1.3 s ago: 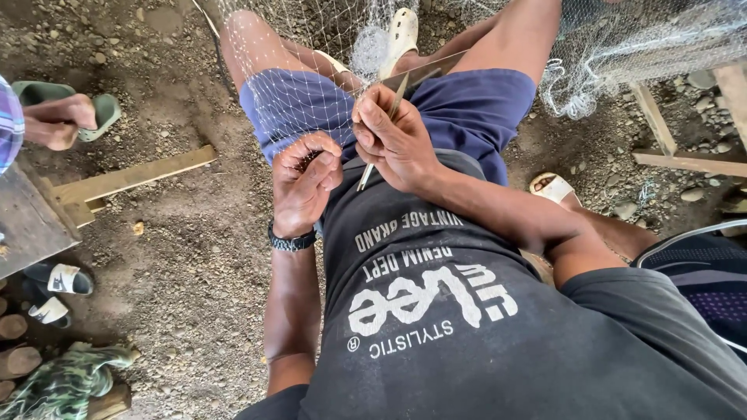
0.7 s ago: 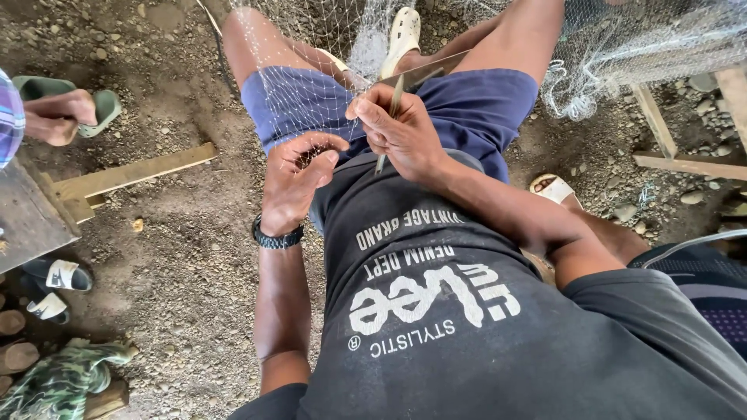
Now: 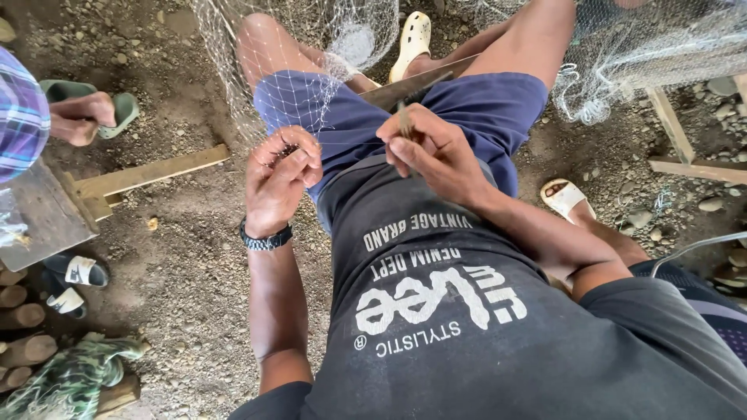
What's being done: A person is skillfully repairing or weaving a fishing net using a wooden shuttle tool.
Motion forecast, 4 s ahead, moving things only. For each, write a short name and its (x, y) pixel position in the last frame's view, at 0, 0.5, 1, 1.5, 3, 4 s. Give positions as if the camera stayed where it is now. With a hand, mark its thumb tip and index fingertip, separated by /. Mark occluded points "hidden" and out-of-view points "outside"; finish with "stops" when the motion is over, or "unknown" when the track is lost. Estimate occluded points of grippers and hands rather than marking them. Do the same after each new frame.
wooden netting shuttle: (405, 125) (364, 131) (363, 130) (364, 135) (408, 141) (371, 114)
white mesh fishing net: (286, 68) (281, 65) (293, 64) (292, 67) (275, 68) (231, 54)
left hand: (303, 153)/(315, 154) (282, 153)/(300, 163) (296, 157)/(310, 165) (304, 159)/(317, 170) (282, 157)/(292, 168) (273, 113)/(253, 134)
right hand: (395, 141)/(381, 142) (334, 114)/(311, 118) (317, 135)/(313, 131) (321, 133)/(322, 142) (370, 144)/(356, 155) (376, 117)/(356, 97)

